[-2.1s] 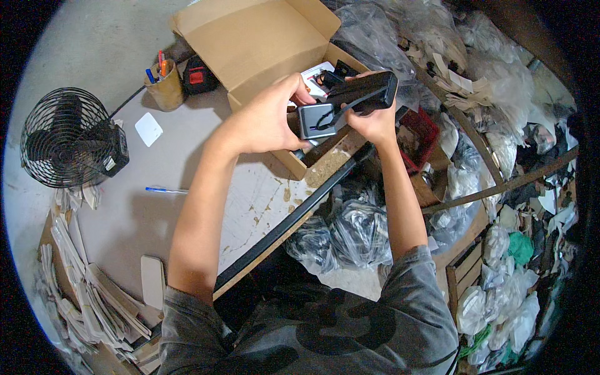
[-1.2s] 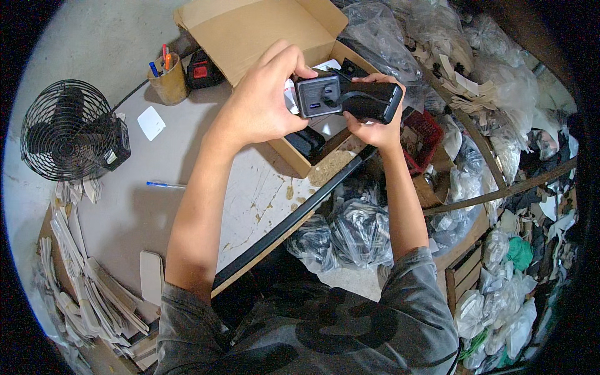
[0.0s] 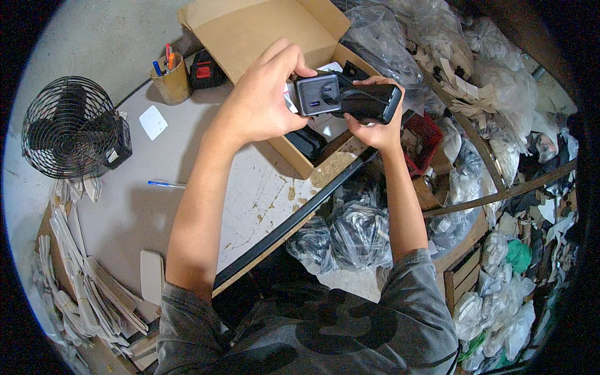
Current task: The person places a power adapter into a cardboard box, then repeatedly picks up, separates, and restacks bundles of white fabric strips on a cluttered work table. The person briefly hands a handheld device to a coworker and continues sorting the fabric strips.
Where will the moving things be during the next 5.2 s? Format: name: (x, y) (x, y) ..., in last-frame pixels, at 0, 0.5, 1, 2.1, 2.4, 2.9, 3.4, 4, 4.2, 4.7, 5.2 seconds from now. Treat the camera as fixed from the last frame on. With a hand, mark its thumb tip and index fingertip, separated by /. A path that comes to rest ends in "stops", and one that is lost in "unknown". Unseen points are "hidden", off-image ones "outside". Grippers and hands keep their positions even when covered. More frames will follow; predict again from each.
gray power adapter with white label: (318, 95) (319, 94) (321, 93) (296, 77) (298, 88) (303, 97) (309, 106) stops
black handheld device: (371, 101) (371, 102) (371, 101) (339, 89) (338, 87) (332, 96) (337, 104) stops
left hand: (304, 109)/(299, 75) (304, 108)/(300, 75) (304, 109)/(300, 73) (301, 76)/(276, 60) (297, 76)/(275, 62) (294, 80)/(269, 78) (297, 89)/(277, 101) (291, 94)/(278, 111) (288, 98)/(277, 109) (269, 88)/(266, 84) (272, 111)/(270, 105)
right hand: (345, 115)/(378, 80) (346, 114)/(377, 80) (345, 114)/(378, 79) (328, 113)/(351, 76) (329, 106)/(353, 77) (326, 108)/(345, 97) (350, 89)/(352, 84) (386, 94)/(375, 93) (380, 97)/(371, 97) stops

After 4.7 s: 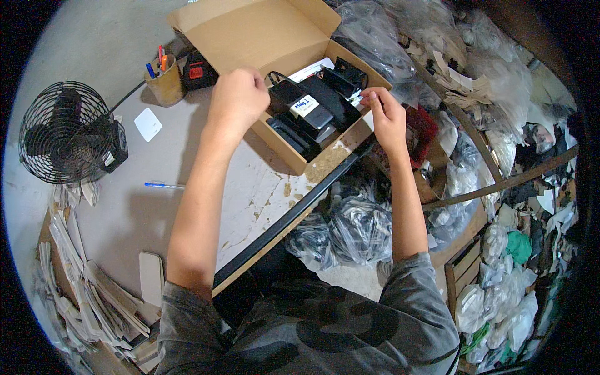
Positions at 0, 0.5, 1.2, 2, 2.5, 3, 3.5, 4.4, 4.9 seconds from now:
cardboard box: (285, 82) (285, 82) (291, 77) (299, 69) (292, 71) (291, 72) (308, 73) (328, 96) (303, 105)
left hand: (261, 86)/(258, 82) (264, 109)/(262, 103) (221, 52)/(195, 59) (249, 86)/(218, 63) (242, 91)/(224, 64) (243, 94)/(223, 66) (246, 107)/(228, 62) (240, 119)/(250, 92) (189, 259)/(186, 237)
right hand: (370, 93)/(363, 93) (368, 93)/(362, 93) (375, 121)/(374, 108) (349, 29)/(360, 19) (348, 31)/(351, 25) (356, 31)/(362, 23) (364, 36)/(368, 31) (404, 86)/(419, 60) (407, 95)/(408, 73)

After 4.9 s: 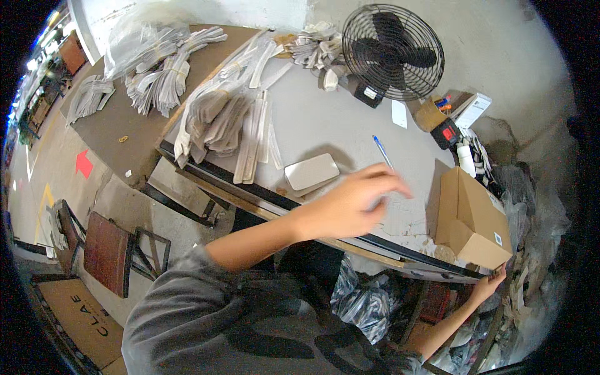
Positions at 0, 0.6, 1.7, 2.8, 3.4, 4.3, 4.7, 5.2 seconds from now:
black desk fan: (391, 54) (391, 54) (429, 89) (397, 58) stops
banded bundle of beige strips: (225, 122) (225, 122) (225, 122) (233, 104) (201, 77) (194, 75) (222, 99) (242, 101)
loose fabric strip: hidden hidden hidden hidden (289, 102) (285, 116) (277, 117) hidden
left hand: (379, 203)/(406, 196) (259, 235)/(241, 211) (271, 206)/(257, 190) (228, 95)/(226, 80) (196, 59)/(202, 64) (194, 66)/(191, 70) (206, 102)/(200, 95) (224, 109)/(219, 92)
right hand: (491, 275)/(505, 265) (395, 135)/(403, 127) (414, 120)/(420, 109) (263, 133)/(276, 122) (299, 121)/(303, 108) (293, 130)/(298, 117) (268, 140)/(280, 118) (260, 144)/(272, 109)

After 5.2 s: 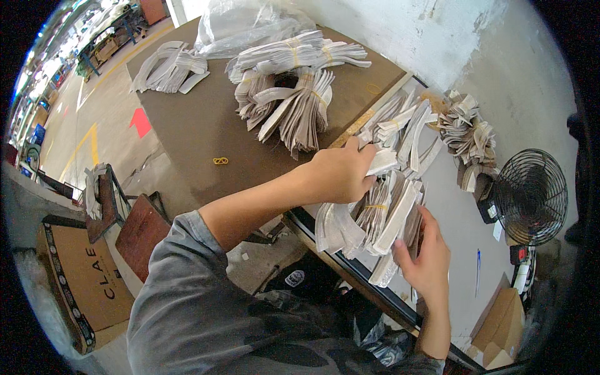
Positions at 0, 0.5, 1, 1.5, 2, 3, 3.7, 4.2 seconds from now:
light gray smartphone: (427, 288) (427, 288) (427, 288) (427, 288) (427, 288) (425, 284) (451, 275) (488, 283)
banded bundle of beige strips: (377, 161) (367, 163) (340, 151) (356, 152) (358, 136) (346, 140) stops
pile of long white fabric strips: (382, 217) (381, 217) (382, 217) (381, 210) (380, 191) (417, 198) stops
bundle of long curved white strips: (277, 56) (277, 56) (277, 56) (277, 56) (277, 56) (288, 38) (439, 180) (445, 247)
bundle of straight white strips: hidden hidden hidden hidden hidden hidden (433, 126) (450, 223)
small bundle of short white strips: hidden hidden hidden hidden hidden hidden (411, 92) (438, 199)
blue ballpoint pen: (477, 272) (477, 272) (477, 272) (477, 272) (477, 272) (477, 272) (477, 272) (503, 290)
left hand: (371, 181)/(366, 152) (360, 175)/(354, 141) (348, 161)/(344, 135) (354, 214)/(359, 163) (354, 185)/(370, 148) (286, 50)/(258, 23) (408, 77)/(434, 109) (445, 200)/(449, 209)
right hand: (399, 242)/(423, 207) (404, 237)/(425, 207) (397, 248)/(422, 208) (368, 252)/(386, 210) (364, 222)/(385, 182) (435, 287)/(441, 281) (428, 288)/(433, 278) (483, 278)/(484, 273)

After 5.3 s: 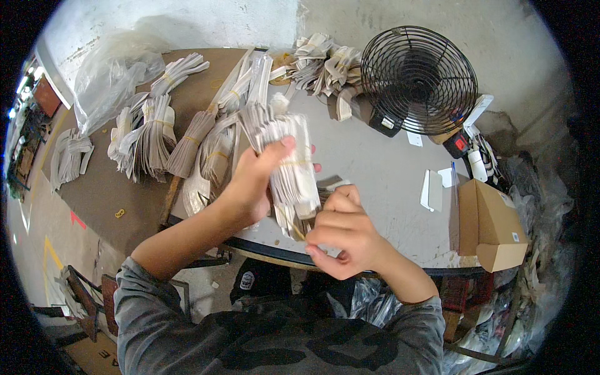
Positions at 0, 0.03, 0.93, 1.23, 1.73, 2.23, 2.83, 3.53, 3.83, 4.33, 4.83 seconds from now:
cardboard box: (490, 225) (490, 225) (490, 225) (490, 225) (490, 225) (497, 212) (490, 230) (477, 217) (477, 216) (475, 219) (476, 203)
bundle of long curved white strips: (286, 183) (284, 180) (236, 177) (300, 214) (307, 218) (302, 215) stops
bundle of straight white strips: (278, 169) (277, 167) (276, 181) (275, 185) (287, 195) (282, 191) (280, 193) (281, 193) (278, 192) (280, 196) (275, 192)
small bundle of short white strips: (298, 161) (295, 159) (219, 115) (293, 190) (297, 185) (282, 184) stops
yellow rubber band: (302, 234) (302, 234) hidden hidden (410, 162) stops
left hand: (290, 140)/(303, 139) (282, 131)/(299, 136) (180, 119)/(233, 107) (270, 158)/(297, 166) (273, 158)/(301, 176) (262, 156)/(289, 164) (259, 159)/(285, 167) (259, 158)/(287, 166) (258, 157)/(286, 164) (259, 162)/(288, 166) (257, 169)/(280, 165)
right hand: (310, 247)/(321, 244) (308, 251)/(320, 249) (400, 146)/(404, 148) (402, 167)/(407, 166) (499, 275)/(501, 270) (529, 223)/(537, 199) (478, 281)/(489, 263) (521, 219)/(520, 213) (522, 208)/(523, 212) (522, 230)/(524, 232) (535, 198)/(538, 201)

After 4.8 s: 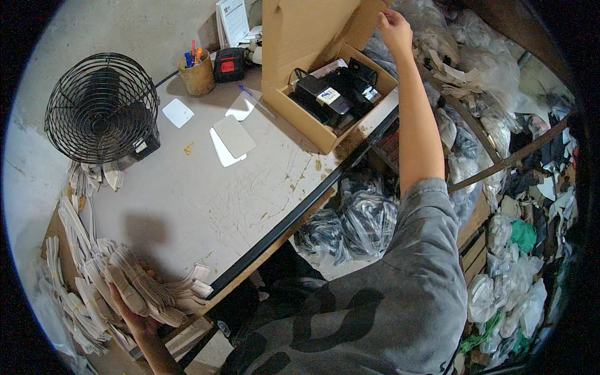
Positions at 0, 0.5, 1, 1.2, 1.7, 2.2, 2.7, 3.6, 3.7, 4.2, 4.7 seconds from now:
cardboard box: (328, 80) (344, 95) (336, 92) stops
bundle of long curved white strips: (155, 286) (157, 285) (167, 286) (164, 281) (142, 271) (155, 268) (151, 257) (136, 270) (144, 276) (146, 278) (150, 273)
bundle of straight white strips: (141, 283) (142, 280) (146, 281) (142, 276) (125, 281) (132, 278) (132, 276) (107, 276) stops
small bundle of short white strips: (127, 288) (126, 284) (133, 280) (133, 267) (145, 205) (136, 184) (138, 187) (123, 204) stops
bundle of narrow white strips: hidden hidden hidden hidden (149, 227) (151, 219) (140, 208) (96, 246) stops
left hand: (114, 288)/(127, 262) (111, 282)/(128, 259) (114, 275)/(142, 258) (114, 257)/(142, 242) (116, 274)/(123, 246) (131, 273)/(137, 246) (138, 265)/(125, 236) (149, 282)/(135, 252) (156, 286)/(141, 258) (171, 289)/(132, 262) (162, 287)/(139, 258)
right hand: (381, 15)/(388, 14) (402, 83)/(406, 77) (301, 163)/(309, 172) (202, 234)/(209, 227) (151, 209)/(155, 190) (154, 198)/(137, 162) (156, 207)/(135, 174) (141, 263)/(126, 252) (141, 264)/(127, 259) (145, 267)/(139, 262) (144, 267)/(141, 257)

